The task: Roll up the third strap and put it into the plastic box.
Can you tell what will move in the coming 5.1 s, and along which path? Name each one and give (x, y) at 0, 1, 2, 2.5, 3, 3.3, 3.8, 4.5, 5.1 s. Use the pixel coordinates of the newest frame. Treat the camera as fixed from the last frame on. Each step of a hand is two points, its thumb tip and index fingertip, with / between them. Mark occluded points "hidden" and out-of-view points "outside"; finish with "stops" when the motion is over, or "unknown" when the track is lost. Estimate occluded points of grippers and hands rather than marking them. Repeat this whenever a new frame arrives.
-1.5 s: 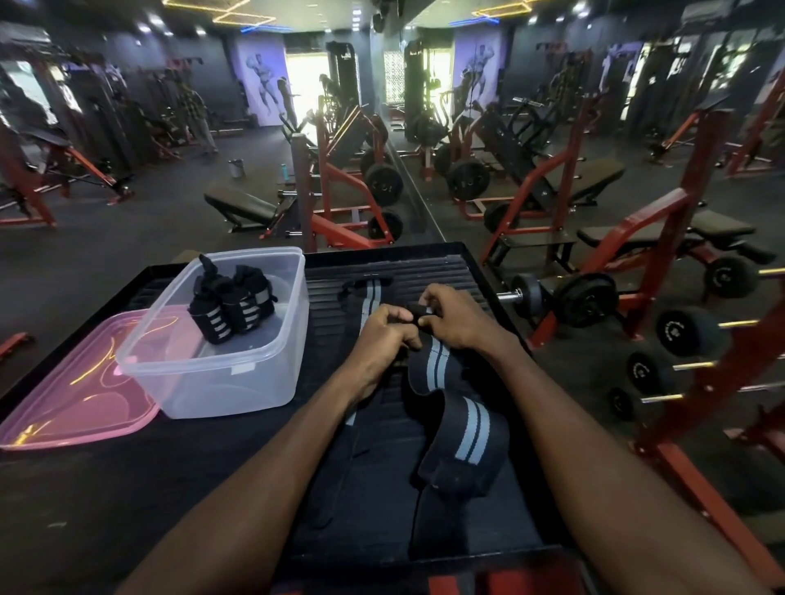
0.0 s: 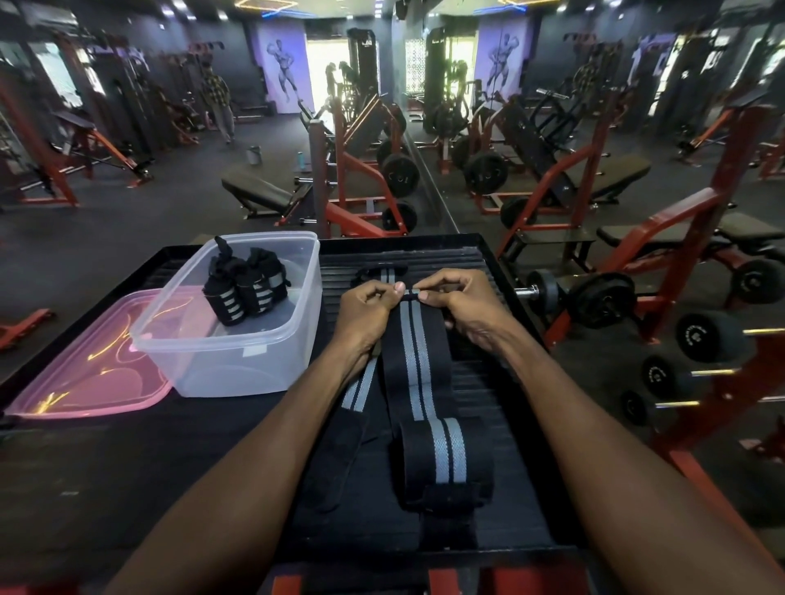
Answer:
black wrist strap with grey stripes: (429, 399) (426, 396) (424, 400) (423, 396) (425, 394) (429, 390) (429, 387) (428, 381) (425, 362)
left hand: (402, 285)/(404, 295) (408, 302)/(406, 295) (405, 290)/(407, 293) stops
right hand: (417, 297)/(415, 292) (414, 302)/(415, 293) (415, 296)/(413, 288) (418, 298)/(415, 287) (418, 296)/(413, 283) (420, 286)/(417, 284) stops

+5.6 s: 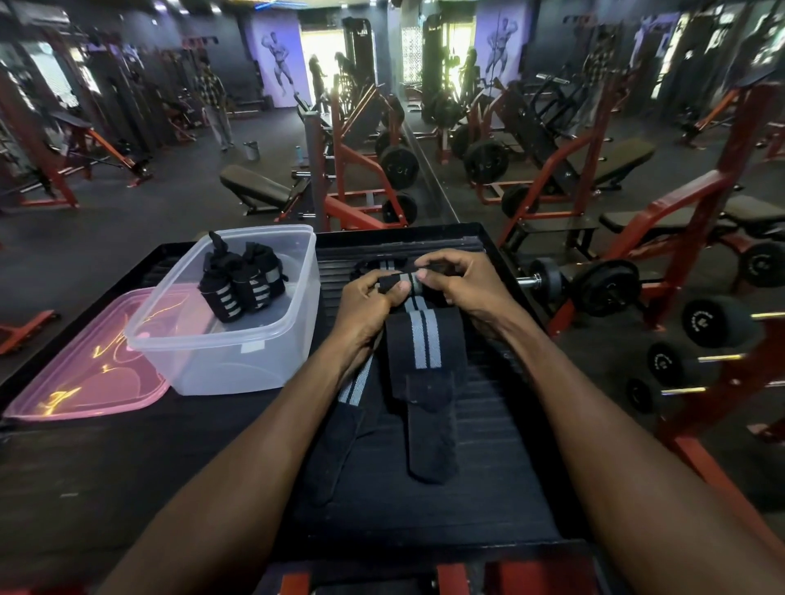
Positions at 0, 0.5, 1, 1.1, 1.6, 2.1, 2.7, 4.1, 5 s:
black wrist strap with grey stripes: (426, 350) (425, 341) (423, 335) (424, 333) (427, 329) (426, 321) (415, 292) (414, 279) (409, 275)

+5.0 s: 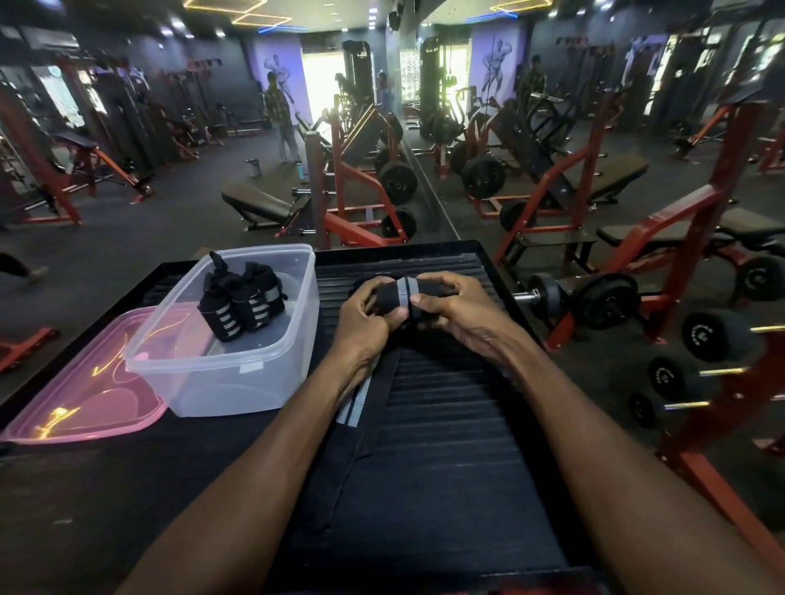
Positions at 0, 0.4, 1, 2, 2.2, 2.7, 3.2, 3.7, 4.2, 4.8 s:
black wrist strap with grey stripes: (407, 294) (439, 299) (442, 319) hidden hidden hidden hidden hidden hidden hidden
black wrist strap with grey stripes: (355, 404) (357, 394) (387, 387) (401, 402) (406, 407) (409, 421) (407, 419) (406, 419) (406, 417) (404, 411)
left hand: (405, 316)/(399, 285) (384, 306)/(378, 291) (380, 328)/(362, 324) (384, 303)/(392, 310) (401, 323)/(408, 313) (408, 293)/(401, 304) (406, 302)/(405, 298) (405, 300)/(404, 301) (405, 294)/(405, 300) (400, 298)/(401, 294)
right hand: (410, 304)/(414, 286) (431, 297)/(444, 296) (448, 306)/(461, 315) (415, 309)/(412, 296) (419, 295)/(430, 277) (408, 297)/(410, 296) (414, 304)/(416, 300) (410, 303)/(415, 299) (410, 300)/(414, 295) (412, 291)/(410, 293)

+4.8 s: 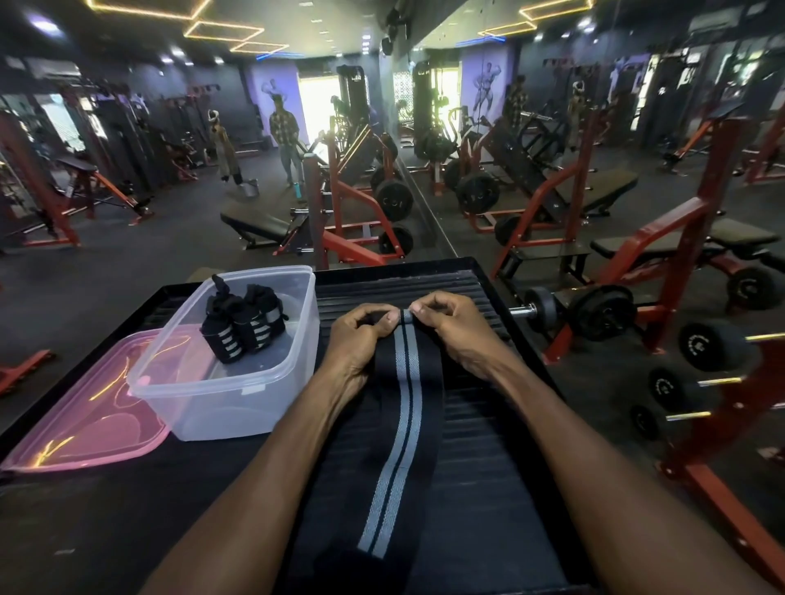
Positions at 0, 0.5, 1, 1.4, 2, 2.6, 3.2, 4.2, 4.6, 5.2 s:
black wrist strap with grey stripes: (406, 429) (400, 428) (399, 422) (399, 418) (405, 419) (416, 419) (415, 405) (415, 393) (407, 388) (410, 374)

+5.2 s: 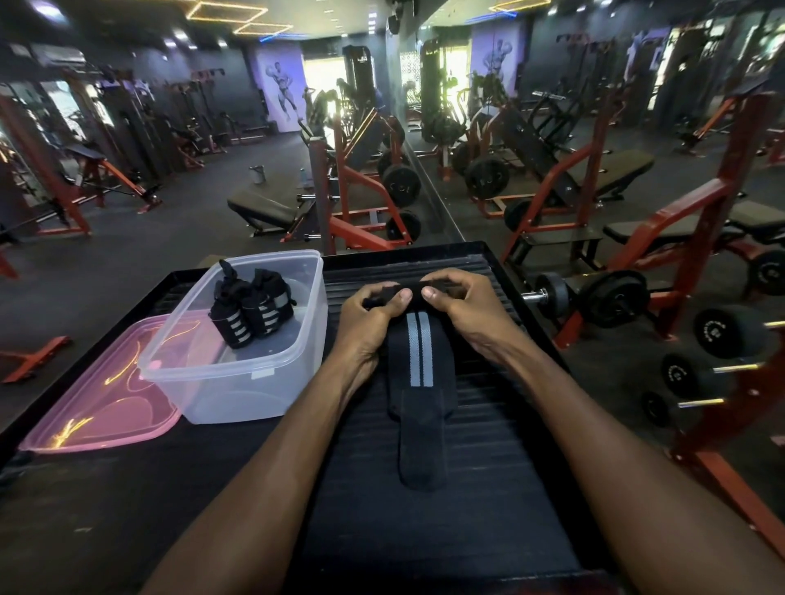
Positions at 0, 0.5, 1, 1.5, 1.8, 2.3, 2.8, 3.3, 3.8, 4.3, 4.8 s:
black wrist strap with grey stripes: (421, 359) (420, 352) (414, 341) (419, 333) (419, 317) (415, 314) (419, 310) (419, 307) (415, 300) (419, 296) (415, 288)
left hand: (413, 293)/(403, 291) (410, 300)/(403, 287) (409, 300)/(408, 287) (408, 287)/(409, 277) (411, 300)/(406, 277) (420, 302)/(411, 290) (416, 301)/(411, 285) (414, 296)/(409, 285) (415, 290)/(409, 282) (411, 294)/(398, 282) (407, 288)/(385, 272)
right hand: (422, 291)/(419, 282) (420, 287)/(417, 290) (420, 274)/(417, 281) (425, 282)/(419, 280) (425, 276)/(423, 284) (417, 285)/(418, 290) (419, 283)/(419, 290) (422, 282)/(424, 290) (416, 291)/(420, 283) (420, 291)/(424, 273) (410, 295)/(419, 284)

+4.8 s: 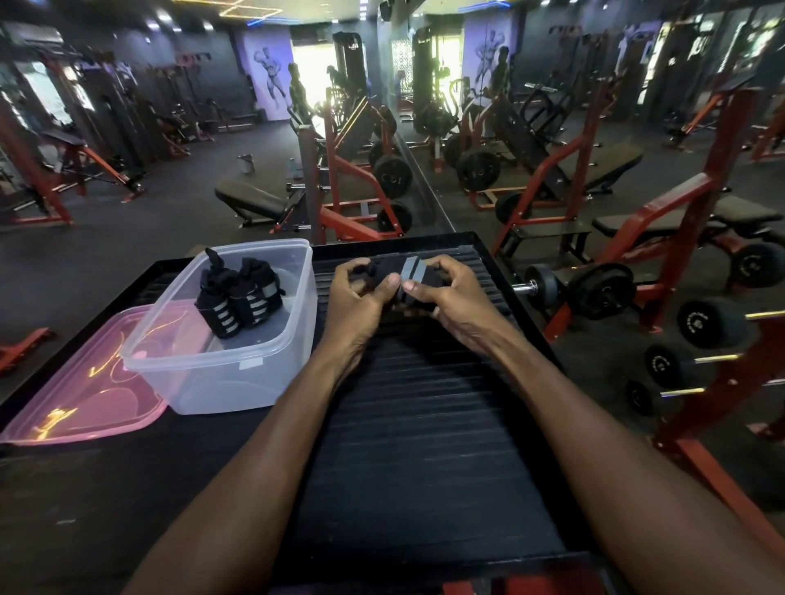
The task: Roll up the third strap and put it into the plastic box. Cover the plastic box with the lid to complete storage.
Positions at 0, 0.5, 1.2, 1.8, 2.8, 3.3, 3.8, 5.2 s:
black wrist strap with grey stripes: hidden hidden hidden hidden (434, 314) (434, 314) (440, 314) (211, 316)
black wrist strap with grey stripes: (404, 275) (409, 283) (387, 293) (147, 268) (87, 325) (75, 342) stops
left hand: (396, 277)/(375, 261) (395, 286)/(365, 261) (380, 270)/(380, 260) (188, 256)/(194, 267) (165, 313)/(165, 311) (223, 258)/(231, 260) (335, 279)/(348, 283) (182, 290)/(194, 298)
right hand: (400, 284)/(409, 273) (396, 302)/(403, 284) (385, 321)/(401, 291) (251, 268)/(265, 233) (185, 337)/(187, 322) (261, 257)/(273, 264) (432, 345)/(443, 306) (230, 325)/(229, 321)

